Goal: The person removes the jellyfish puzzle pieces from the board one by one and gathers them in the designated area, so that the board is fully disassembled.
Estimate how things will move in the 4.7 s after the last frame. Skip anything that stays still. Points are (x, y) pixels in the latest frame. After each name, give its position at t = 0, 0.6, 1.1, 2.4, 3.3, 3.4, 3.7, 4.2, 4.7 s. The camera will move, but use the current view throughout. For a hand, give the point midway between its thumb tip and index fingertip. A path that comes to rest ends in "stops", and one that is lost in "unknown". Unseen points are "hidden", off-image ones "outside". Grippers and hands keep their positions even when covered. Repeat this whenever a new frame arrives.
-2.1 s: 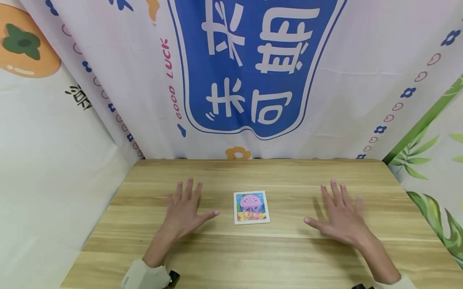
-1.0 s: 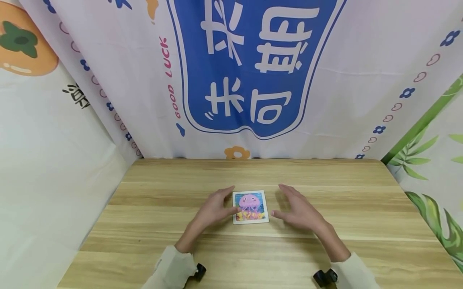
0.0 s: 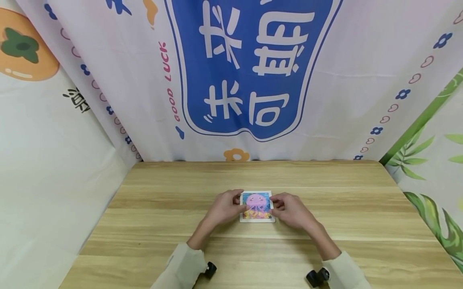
left hand: (240, 198) (241, 199) (240, 200) (239, 211) stops
right hand: (263, 206) (265, 206) (265, 203) (244, 196) stops

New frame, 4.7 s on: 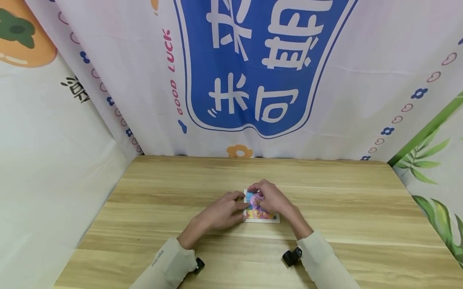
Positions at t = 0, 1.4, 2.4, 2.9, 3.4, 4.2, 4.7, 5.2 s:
blue and pink corner puzzle piece: (250, 197) (252, 195) (270, 195) (281, 197) (285, 197) (284, 193) stops
right hand: (245, 196) (247, 189) (265, 190) (275, 191) stops

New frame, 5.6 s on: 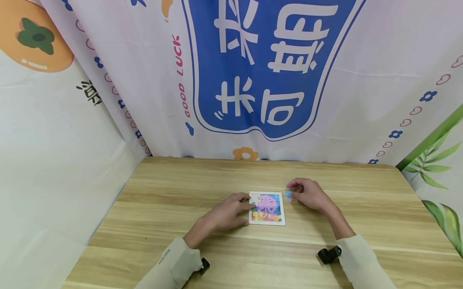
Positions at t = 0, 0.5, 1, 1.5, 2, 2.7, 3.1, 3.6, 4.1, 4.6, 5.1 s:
pink jellyfish face puzzle piece: (265, 199) (265, 199) (265, 199) (265, 199) (265, 199) (266, 198) (266, 197) (265, 197) (266, 197) (269, 196) (276, 197)
left hand: (246, 213) (249, 211) (256, 212) stops
right hand: (282, 191) (270, 193) (261, 198) (260, 199) (259, 200) (259, 197) (259, 198) (259, 198) (262, 194) (265, 191) (273, 192)

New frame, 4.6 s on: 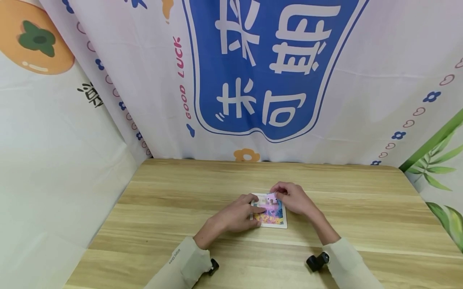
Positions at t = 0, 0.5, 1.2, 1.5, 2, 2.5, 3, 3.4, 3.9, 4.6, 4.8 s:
pink jellyfish face puzzle piece: (271, 198) (278, 199) (298, 198) (305, 200) (307, 200) (307, 198) (306, 198) (306, 198) (305, 198) hidden hidden
right hand: (267, 193) (275, 194) (293, 195) (301, 195) (303, 196) (302, 194) (301, 195) (301, 196) (296, 195) (276, 198) (274, 199)

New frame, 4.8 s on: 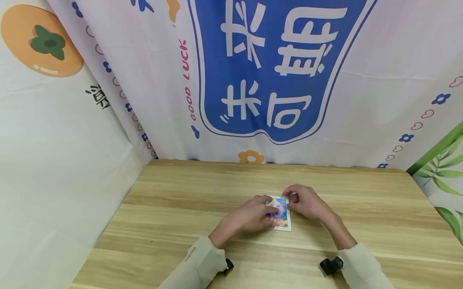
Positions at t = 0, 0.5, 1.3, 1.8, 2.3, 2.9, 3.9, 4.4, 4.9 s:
blue and pink corner puzzle piece: (282, 204) (282, 204) (282, 204) (282, 202) (281, 203) (281, 202) (288, 202) (301, 201) (314, 201)
right hand: (278, 201) (276, 204) (274, 204) (275, 204) (273, 204) (274, 200) (281, 199) (295, 197) (308, 197)

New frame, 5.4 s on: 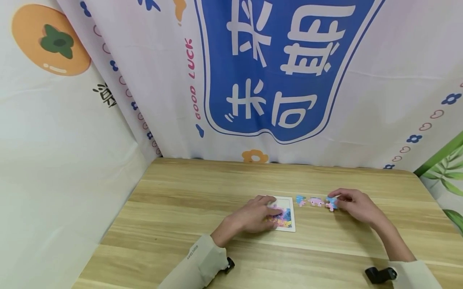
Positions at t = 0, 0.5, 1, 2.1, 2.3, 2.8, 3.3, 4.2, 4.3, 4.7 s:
right hand: (324, 199) (324, 201) (323, 201) (323, 202) (323, 202) (323, 202) (304, 198) (267, 207) stops

